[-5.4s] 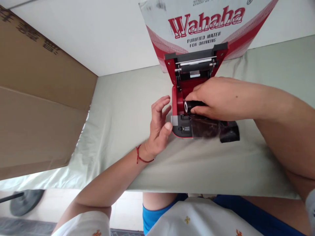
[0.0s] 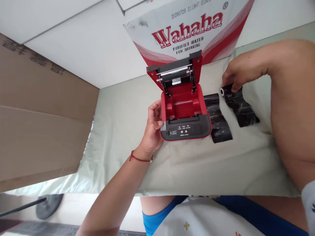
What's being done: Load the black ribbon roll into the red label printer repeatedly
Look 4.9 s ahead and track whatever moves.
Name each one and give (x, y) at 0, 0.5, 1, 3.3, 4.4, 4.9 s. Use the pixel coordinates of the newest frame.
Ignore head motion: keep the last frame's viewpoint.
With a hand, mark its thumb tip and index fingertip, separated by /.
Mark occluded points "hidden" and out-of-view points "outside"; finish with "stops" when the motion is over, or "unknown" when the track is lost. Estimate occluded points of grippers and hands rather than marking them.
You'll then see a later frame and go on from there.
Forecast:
black ribbon roll: (212, 102) (209, 105) (192, 118) (194, 131) hidden hidden
left hand: (160, 119)/(160, 102) (159, 120)/(159, 92) (155, 114)/(160, 94) (174, 163)/(177, 135) (162, 127)/(153, 98) (165, 125)/(154, 93)
right hand: (227, 82)/(226, 84) (215, 100)/(214, 101) (193, 113)/(191, 110) (199, 121)/(197, 124) unknown

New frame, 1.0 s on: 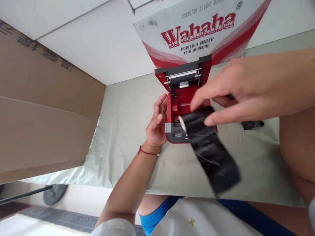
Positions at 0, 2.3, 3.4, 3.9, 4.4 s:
black ribbon roll: (197, 120) (195, 135) hidden hidden hidden
left hand: (161, 115)/(166, 95) (179, 165)/(183, 138) (168, 128)/(160, 99) (171, 126)/(161, 94) (169, 125)/(166, 98)
right hand: (199, 116)/(197, 113) (204, 124)/(202, 127) unknown

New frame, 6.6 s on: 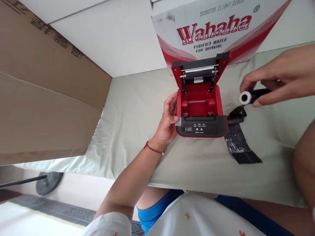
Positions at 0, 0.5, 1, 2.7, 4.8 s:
black ribbon roll: (256, 97) (204, 107) (200, 106) (202, 129) hidden
left hand: (178, 119)/(176, 94) (177, 118)/(176, 94) (174, 116)/(175, 97) (193, 145)/(201, 138) (179, 123)/(168, 91)
right hand: (246, 79)/(252, 85) (206, 101)/(212, 105) (195, 107)/(193, 107) (226, 121)/(225, 124) unknown

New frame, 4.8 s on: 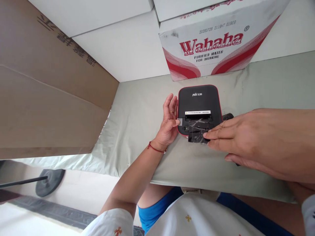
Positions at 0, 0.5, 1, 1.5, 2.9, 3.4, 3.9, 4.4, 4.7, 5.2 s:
black ribbon roll: hidden hidden (204, 121) (198, 110) (248, 98) (261, 128) (261, 128) (261, 128) hidden hidden
black ribbon roll: (228, 117) (228, 117) (228, 117) (228, 117) (228, 117) (228, 121) (222, 121) (214, 122) (207, 123) (207, 114)
left hand: (180, 123)/(171, 95) (181, 123)/(170, 94) (179, 122)/(178, 97) stops

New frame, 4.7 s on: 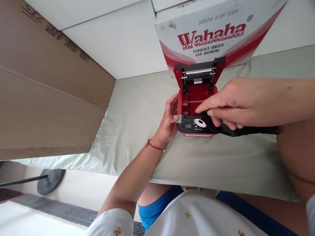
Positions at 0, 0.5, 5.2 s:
black ribbon roll: (207, 121) (207, 112) (198, 107)
right hand: (209, 111)/(198, 122) (211, 105)/(198, 110) (199, 102)/(199, 106)

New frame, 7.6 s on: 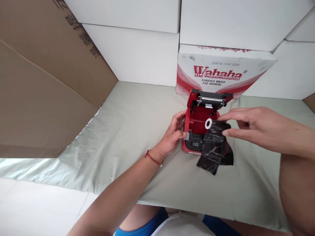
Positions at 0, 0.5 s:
black ribbon roll: (218, 128) (204, 124)
right hand: (223, 129)/(214, 124) (206, 124)/(200, 123)

